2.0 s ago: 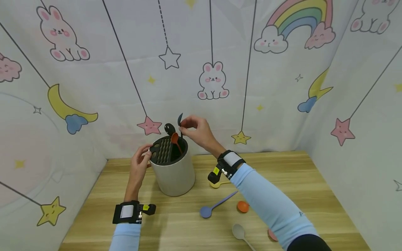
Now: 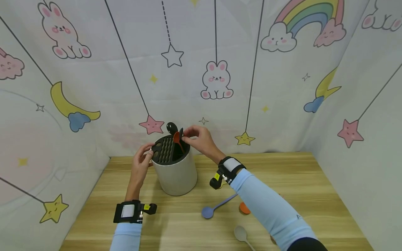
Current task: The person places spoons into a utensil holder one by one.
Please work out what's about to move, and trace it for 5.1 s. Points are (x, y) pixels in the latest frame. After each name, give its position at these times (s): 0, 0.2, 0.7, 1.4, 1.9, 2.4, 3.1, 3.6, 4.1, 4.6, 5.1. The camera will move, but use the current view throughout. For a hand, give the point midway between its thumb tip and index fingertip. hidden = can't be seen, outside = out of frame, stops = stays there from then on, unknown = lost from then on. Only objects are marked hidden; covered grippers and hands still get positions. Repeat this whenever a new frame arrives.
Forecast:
pink spoon: (273, 239) (273, 239) (273, 239) (273, 239) (273, 239) (273, 239) (273, 239) (273, 239) (266, 228) (266, 231) (267, 232)
right hand: (181, 136) (183, 136) (199, 140) (216, 154) (224, 167) (228, 187) (242, 207) (268, 219) (269, 221) (272, 224) (273, 224)

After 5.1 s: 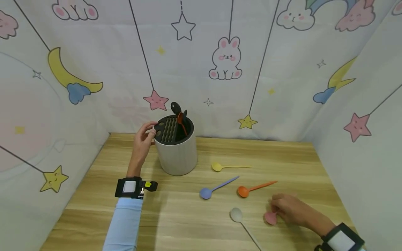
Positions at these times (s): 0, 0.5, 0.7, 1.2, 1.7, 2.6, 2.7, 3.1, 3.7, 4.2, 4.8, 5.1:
pink spoon: (274, 215) (275, 203) (274, 195) (266, 180) (250, 164) (224, 130) (221, 126) (211, 120) (195, 112) (190, 112) (188, 114) (188, 116)
right hand: (270, 210) (271, 199) (271, 193) (264, 179) (247, 165) (219, 131) (216, 128) (206, 119) (191, 108) (186, 108) (186, 113) (186, 114)

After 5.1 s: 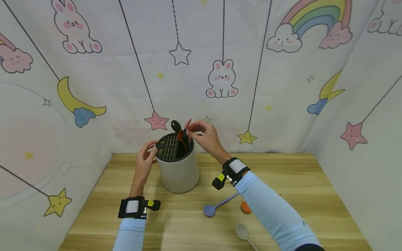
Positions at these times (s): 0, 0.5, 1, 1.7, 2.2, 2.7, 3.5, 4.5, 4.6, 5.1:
pink spoon: (188, 132) (187, 133) (185, 138) stops
orange spoon: (247, 207) (247, 207) (247, 207) (247, 207) (247, 207) (247, 207) (246, 199) (245, 191) (246, 187) (245, 173)
right hand: (185, 131) (185, 133) (186, 134) (204, 149) (222, 166) (234, 180) (246, 200) (248, 188) (248, 184) (244, 170)

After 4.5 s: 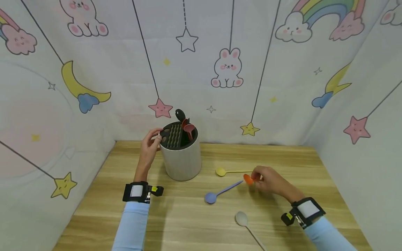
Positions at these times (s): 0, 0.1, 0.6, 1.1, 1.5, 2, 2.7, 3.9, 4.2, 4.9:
orange spoon: (254, 181) (254, 176) (254, 163) (250, 150) (246, 138) (231, 126) (208, 115) (193, 118) (191, 121) (193, 124)
right hand: (249, 180) (249, 176) (247, 161) (242, 149) (239, 138) (225, 127) (204, 115) (189, 119) (189, 122) (191, 125)

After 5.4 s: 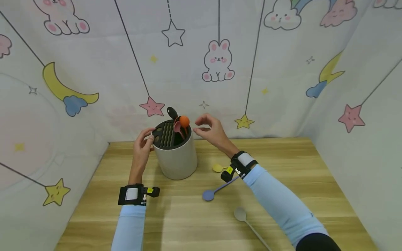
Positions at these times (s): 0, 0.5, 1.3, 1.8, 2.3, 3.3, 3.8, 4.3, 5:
yellow spoon: (221, 168) (221, 168) (221, 168) (223, 166) (224, 166) (220, 147) (217, 139) (214, 128) (203, 115)
right hand: (193, 126) (205, 140) (217, 161) (221, 167) (223, 165) (215, 148) (211, 138) (208, 128) (199, 115)

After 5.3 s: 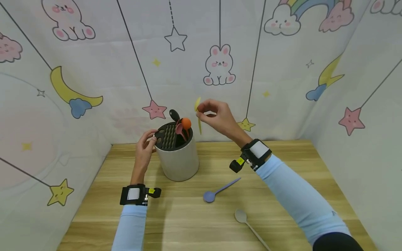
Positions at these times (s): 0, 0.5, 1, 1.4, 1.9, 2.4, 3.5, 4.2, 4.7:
yellow spoon: (199, 114) (191, 112) (189, 115) (188, 118) (188, 122) (183, 129) stops
right hand: (195, 114) (187, 111) (186, 115) (185, 118) (185, 122) (185, 124) (210, 159) (223, 186) (230, 206)

